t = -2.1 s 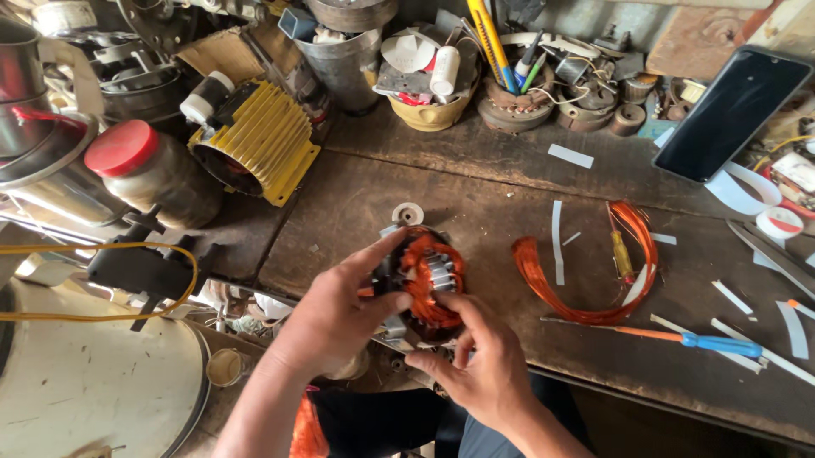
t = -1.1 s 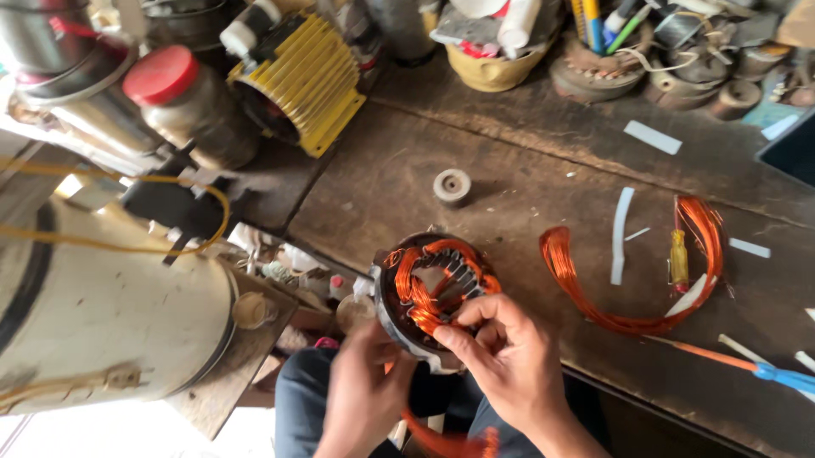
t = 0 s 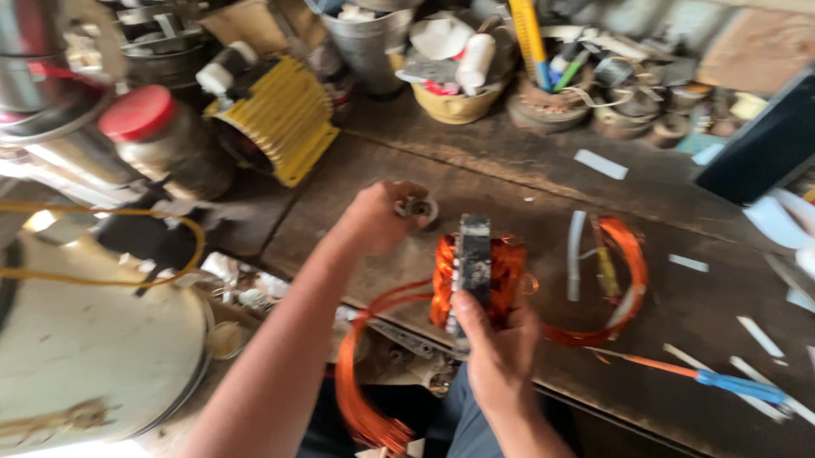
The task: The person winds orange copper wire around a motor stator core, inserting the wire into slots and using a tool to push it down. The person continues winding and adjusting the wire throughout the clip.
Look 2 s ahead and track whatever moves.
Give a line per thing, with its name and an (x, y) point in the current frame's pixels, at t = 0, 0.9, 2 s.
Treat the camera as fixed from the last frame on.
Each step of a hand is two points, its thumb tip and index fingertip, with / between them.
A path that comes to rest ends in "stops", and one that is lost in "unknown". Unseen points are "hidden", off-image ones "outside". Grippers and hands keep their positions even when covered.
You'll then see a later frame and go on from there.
motor stator with copper windings: (475, 280) (458, 274) (456, 271)
copper wire coil joined to the stator: (357, 388) (334, 344) (358, 365)
small round metal spacer: (418, 209) (435, 226) hidden
left hand: (426, 223)/(426, 191) (322, 328)/(309, 310) (362, 376)/(311, 352)
right hand: (462, 297)/(469, 271) (444, 292)/(449, 274) (455, 298)/(465, 269)

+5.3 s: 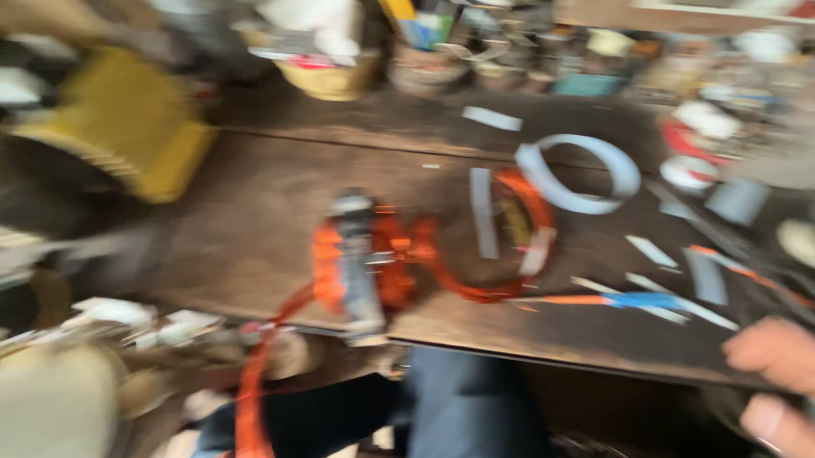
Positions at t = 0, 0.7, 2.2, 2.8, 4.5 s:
copper wire coil joined to the stator: (257, 375) (145, 408) (213, 448) (185, 452) (168, 378)
left hand: (280, 430)/(222, 409) outside/(12, 449) outside outside (214, 447)/(192, 417)
right hand: (734, 370)/(726, 332) (191, 389)/(141, 393) (211, 428)/(198, 426) outside/(177, 454) (569, 251)/(569, 235)

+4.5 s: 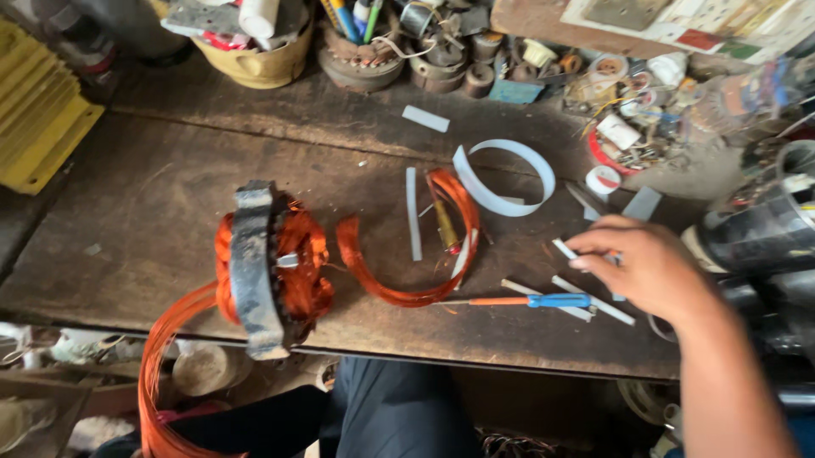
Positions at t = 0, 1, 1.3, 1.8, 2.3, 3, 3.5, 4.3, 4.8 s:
copper wire coil joined to the stator: (159, 375) (241, 404) (229, 401) (227, 413) (176, 421) (179, 405) (213, 343) (282, 444) (349, 409)
left hand: (203, 451)/(181, 417) outside outside outside outside outside outside (282, 428)/(286, 407) (264, 365)/(257, 356)
right hand: (582, 265)/(582, 248) outside/(296, 402) outside/(263, 411) outside/(232, 444) (257, 417)/(237, 413) outside (230, 449)/(205, 453) outside (389, 447)/(413, 442)

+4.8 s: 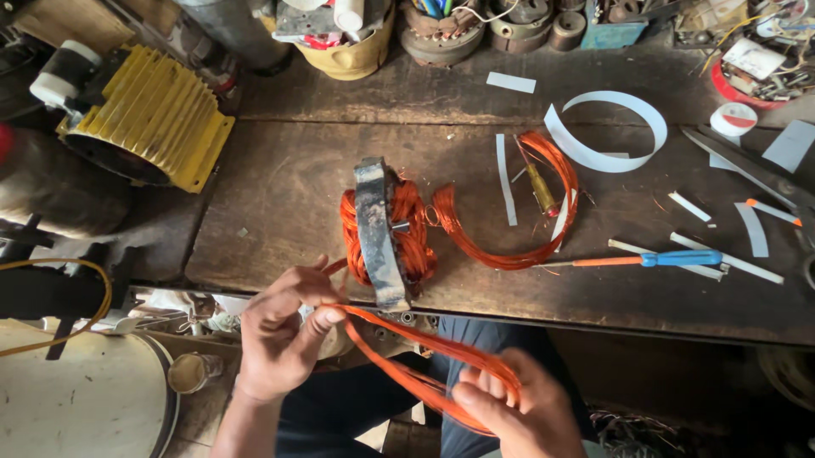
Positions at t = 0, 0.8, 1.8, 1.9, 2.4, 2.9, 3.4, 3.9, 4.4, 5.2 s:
motor stator with copper windings: (383, 235) (387, 242) (385, 247) (398, 237) (403, 234) (405, 236) (400, 235) (408, 226) stops
copper wire coil joined to the stator: (427, 363) (351, 315) (396, 331) (400, 328) (405, 319) (411, 314) (408, 318) (414, 303) stops
left hand: (348, 314)/(342, 307) (337, 216)/(344, 213) (363, 247)/(366, 230) (362, 245)/(366, 228) (374, 250)/(371, 216) (355, 241)/(356, 210) (335, 239)/(334, 212) (370, 245)/(371, 220) (365, 236)/(369, 218) (382, 229)/(393, 215)
right hand: (464, 393)/(487, 390) (374, 365)/(359, 376) (491, 251)/(498, 227) (455, 260)/(457, 248) (438, 238)/(430, 232) (446, 241)/(433, 235) (440, 233)/(424, 224) (435, 235)/(426, 222) (438, 228)/(431, 218) (432, 229)/(436, 212)

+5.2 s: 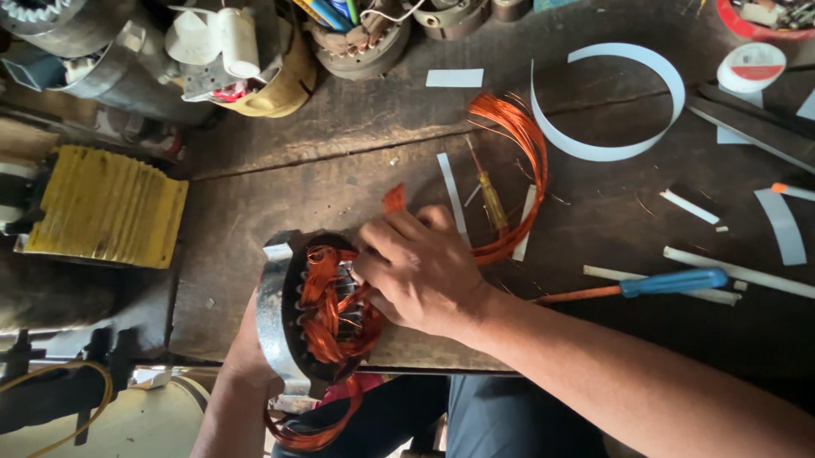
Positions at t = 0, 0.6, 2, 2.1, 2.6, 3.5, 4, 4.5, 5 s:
copper wire coil joined to the stator: (313, 420) (334, 401) (321, 422) (316, 421) (334, 423) (316, 400) stops
left hand: (316, 296)/(335, 269) (310, 318)/(319, 269) (325, 314)/(335, 276) (305, 293)/(319, 270) (264, 269)/(297, 260) (269, 263)/(297, 254) (318, 240)/(336, 230) (326, 289)/(341, 244) (330, 283)/(340, 245)
right hand: (369, 286)/(367, 268) (370, 280)/(380, 278) (384, 278)/(398, 284) (389, 281)/(396, 280) (376, 278)/(387, 279) (380, 291)/(372, 268) (380, 303)/(370, 242) (382, 299)/(365, 252) (375, 292)/(363, 255)

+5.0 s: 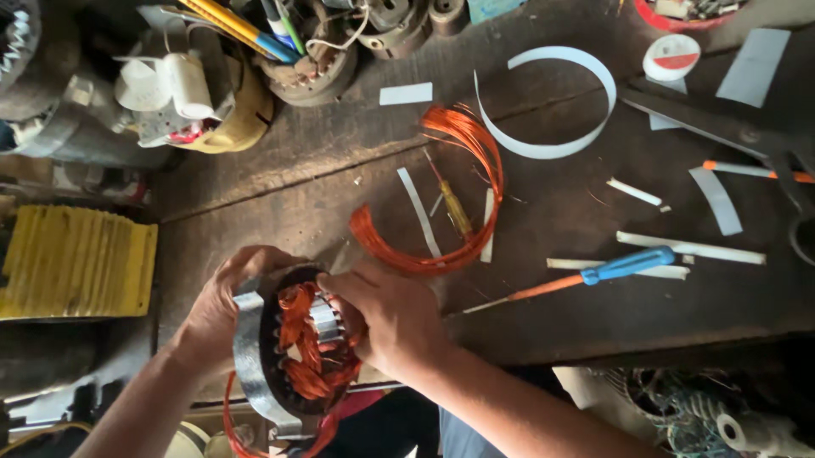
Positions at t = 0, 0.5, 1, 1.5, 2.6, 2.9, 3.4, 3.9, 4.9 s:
motor stator with copper windings: (297, 347) (301, 346) (317, 333) (302, 323) (315, 319) (317, 314) (301, 346) (295, 333) (300, 337)
copper wire coil joined to the stator: (280, 433) (280, 433) (283, 402) (252, 430) (161, 424) (176, 391) (236, 390) (229, 357) (231, 297)
left hand: (299, 312)/(306, 273) (249, 333)/(215, 294) (376, 406)/(309, 415) (356, 398)/(313, 394) (189, 397)/(211, 382) (177, 391)/(189, 377) (261, 368)/(263, 343) (284, 368)/(278, 335) (289, 366)/(280, 303)
right hand: (345, 316)/(326, 281) (350, 330)/(327, 281) (349, 296)/(341, 275) (340, 303)/(325, 279) (351, 303)/(343, 276) (358, 305)/(346, 275) (350, 320)/(329, 282) (356, 316)/(326, 271) (354, 322)/(333, 268)

